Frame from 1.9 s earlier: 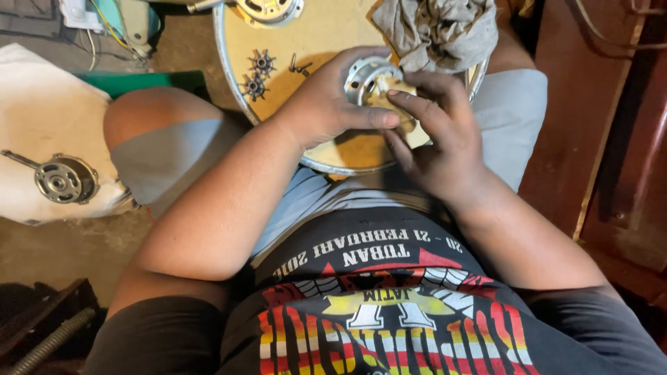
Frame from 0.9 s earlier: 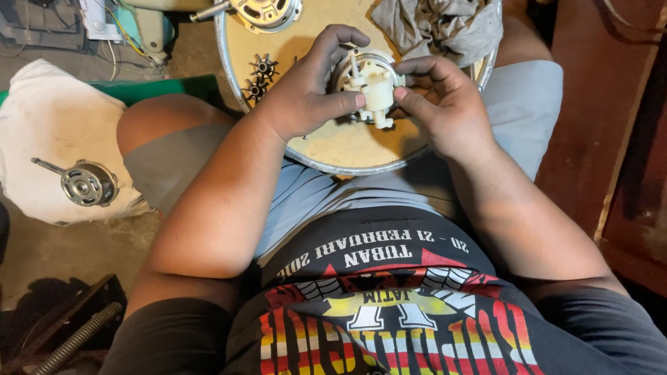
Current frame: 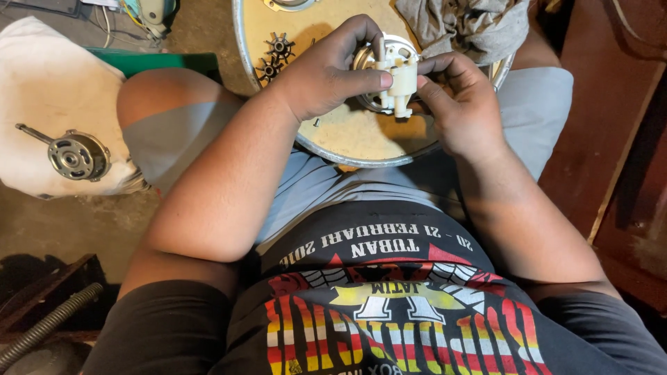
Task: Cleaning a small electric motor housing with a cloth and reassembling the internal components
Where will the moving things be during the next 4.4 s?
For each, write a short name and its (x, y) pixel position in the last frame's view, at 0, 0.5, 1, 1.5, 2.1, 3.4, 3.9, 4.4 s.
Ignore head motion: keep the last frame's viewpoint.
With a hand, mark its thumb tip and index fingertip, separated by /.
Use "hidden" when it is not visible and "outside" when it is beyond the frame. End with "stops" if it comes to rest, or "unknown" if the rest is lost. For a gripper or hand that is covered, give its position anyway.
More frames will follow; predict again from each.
perforated metal motor housing: (390, 58) (390, 53) (387, 57) (387, 57) (387, 59) (373, 87) (374, 97) (378, 96)
white plastic gearbox: (399, 80) (404, 78) (401, 87) (406, 84) (403, 86) (391, 86) (386, 82) (384, 81)
left hand: (386, 84)/(376, 57) (384, 94)/(379, 50) (383, 104)/(388, 44) (398, 94)/(401, 39) (390, 97)/(400, 42) (376, 79)/(374, 55) (356, 118)/(373, 53) (358, 109)/(379, 45)
right hand: (417, 84)/(417, 73) (420, 93)/(425, 69) (419, 96)/(429, 79) (417, 97)/(427, 64) (419, 94)/(422, 65) (410, 98)/(411, 71) (390, 112)/(396, 61) (396, 113)/(392, 59)

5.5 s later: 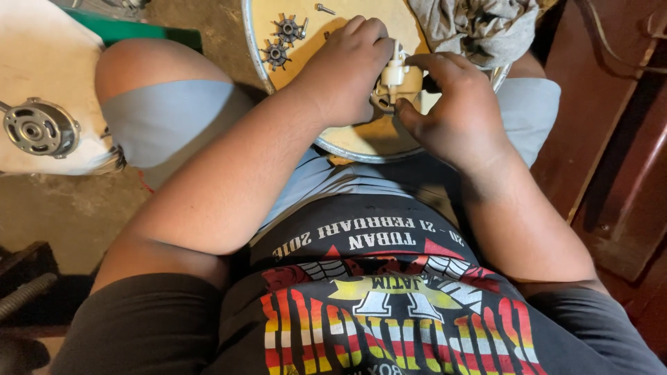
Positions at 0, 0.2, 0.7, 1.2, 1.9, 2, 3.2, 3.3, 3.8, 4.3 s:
perforated metal motor housing: (384, 92) (389, 74) (409, 62) (411, 71) stops
white plastic gearbox: (399, 78) (419, 73) (463, 65) (466, 76) (471, 77) (473, 78) (472, 83) (470, 85) (461, 91) (457, 94)
left hand: (356, 96)/(382, 59) (379, 105)/(407, 38) (407, 117)/outside (404, 129)/outside (405, 131)/outside (404, 132)/outside (399, 133)/(448, 2) (399, 131)/(450, 3) (403, 132)/(449, 8) (408, 126)/(456, 26)
right hand: (405, 108)/(414, 61) (421, 109)/(435, 58) (445, 108)/(499, 32) (443, 102)/(491, 46) (448, 101)/(493, 51) (448, 101)/(493, 52) (447, 102)/(492, 55) (446, 103)/(495, 56) (432, 114)/(485, 71) (428, 118)/(483, 76)

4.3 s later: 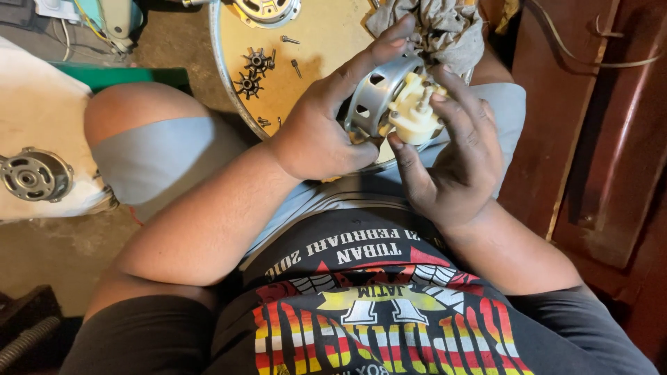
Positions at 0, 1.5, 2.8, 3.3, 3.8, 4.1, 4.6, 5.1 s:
white plastic gearbox: (415, 112) (421, 110) (417, 118) (423, 116) (432, 112) (432, 112) (431, 116) (422, 123)
left hand: (380, 143)/(402, 55) (379, 152)/(392, 40) (381, 144)/(397, 45) (385, 147)/(400, 47) (388, 155)/(405, 49) (386, 156)/(408, 52) (388, 164)/(405, 51) (380, 154)/(408, 63)
right hand: (394, 135)/(434, 96) (405, 140)/(434, 97) (403, 140)/(430, 104) (403, 140)/(438, 97) (408, 136)/(447, 91) (410, 137)/(447, 93) (409, 140)/(444, 96) (405, 145)/(435, 103)

